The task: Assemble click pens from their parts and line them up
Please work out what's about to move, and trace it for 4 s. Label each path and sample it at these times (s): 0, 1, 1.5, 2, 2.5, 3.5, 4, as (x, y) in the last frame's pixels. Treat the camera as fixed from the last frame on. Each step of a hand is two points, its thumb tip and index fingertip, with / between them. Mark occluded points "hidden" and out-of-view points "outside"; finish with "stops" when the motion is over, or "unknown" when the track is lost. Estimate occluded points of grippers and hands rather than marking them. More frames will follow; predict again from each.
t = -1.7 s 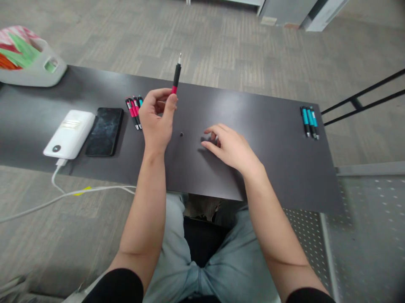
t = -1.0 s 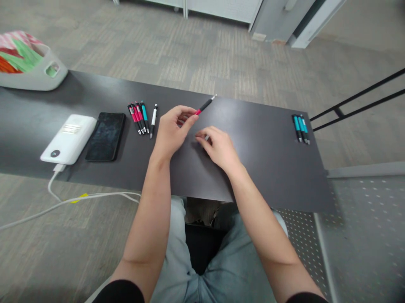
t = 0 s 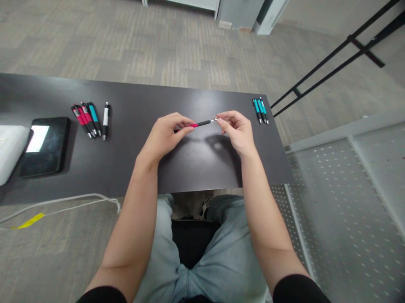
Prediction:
pink click pen: (196, 125) (193, 127) (195, 127) (196, 126) (196, 125) (194, 123) (219, 113)
left hand: (197, 128)/(194, 129) (192, 130)/(194, 130) (193, 129)/(193, 130) (197, 123)/(191, 131) (196, 127)/(192, 129) (193, 127)/(192, 127) (193, 128)/(181, 109)
right hand: (211, 118)/(215, 119) (204, 121)/(209, 132) (204, 120)/(211, 130) (206, 117)/(212, 129) (207, 115)/(215, 129) (201, 128)/(210, 124) (230, 119)/(235, 120)

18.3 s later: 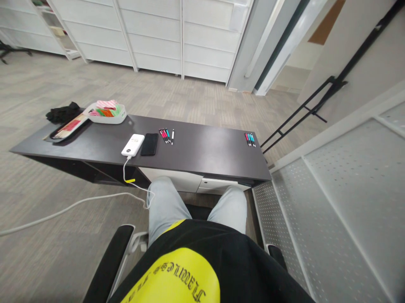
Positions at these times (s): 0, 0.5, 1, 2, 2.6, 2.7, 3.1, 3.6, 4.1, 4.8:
white click pen: (173, 136) (173, 136) (173, 136) (178, 132) (199, 130) (200, 131) (206, 131) (217, 129) (207, 130) (208, 131)
black pen grip section: (172, 141) (172, 141) (172, 141) hidden (202, 135) (202, 136) (207, 138) (209, 130) (205, 126) (205, 127)
silver pen tip cone: hidden hidden hidden hidden (203, 141) (203, 141) (208, 143) (204, 131) (201, 125) hidden

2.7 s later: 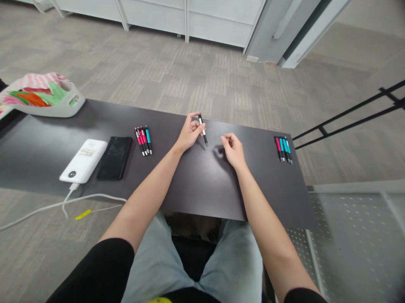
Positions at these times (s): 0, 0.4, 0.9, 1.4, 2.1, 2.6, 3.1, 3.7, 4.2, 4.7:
white click pen: (203, 130) (211, 133) (232, 131) (214, 133) (215, 134) (215, 132) (218, 132) (220, 131) (215, 140) (212, 134)
black pen grip section: (206, 139) (213, 146) (217, 134) (210, 128) (210, 129) (211, 129) (214, 128) (217, 127) (213, 132) (211, 131)
silver pen tip cone: (207, 145) (213, 153) (209, 134) (204, 123) hidden hidden hidden hidden hidden hidden
left hand: (207, 124)/(201, 113) (215, 129)/(210, 117) (219, 135)/(215, 132) (210, 117)/(207, 122) (207, 115)/(209, 123) (211, 116)/(210, 121) (205, 118)/(203, 120) (197, 134)/(199, 129) (215, 124)/(219, 124) (213, 117)/(213, 127)
right hand: (216, 136)/(223, 143) (205, 139)/(212, 140) (218, 126)/(223, 132) (211, 134)/(214, 136) (209, 134)/(212, 137) (212, 131)/(212, 138) (214, 130)/(217, 136) (217, 128)/(219, 135) (210, 127)/(208, 142) unknown

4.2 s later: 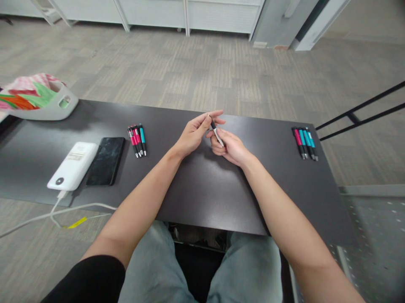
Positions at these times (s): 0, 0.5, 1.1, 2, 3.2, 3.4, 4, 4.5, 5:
white click pen: (217, 135) (213, 128) (215, 129) (215, 127) (222, 128) (225, 126) stops
black pen grip section: (213, 125) (212, 124) (212, 125) (211, 125) (203, 118) (197, 108) (201, 127) (210, 137) (204, 127)
left hand: (216, 115)/(222, 116) (213, 107)/(214, 120) (212, 108)/(211, 119) (217, 113)/(207, 122) (205, 104)/(196, 116) (197, 102)/(189, 111) (205, 131)/(208, 127) (213, 145)/(215, 138) (206, 133)/(208, 120)

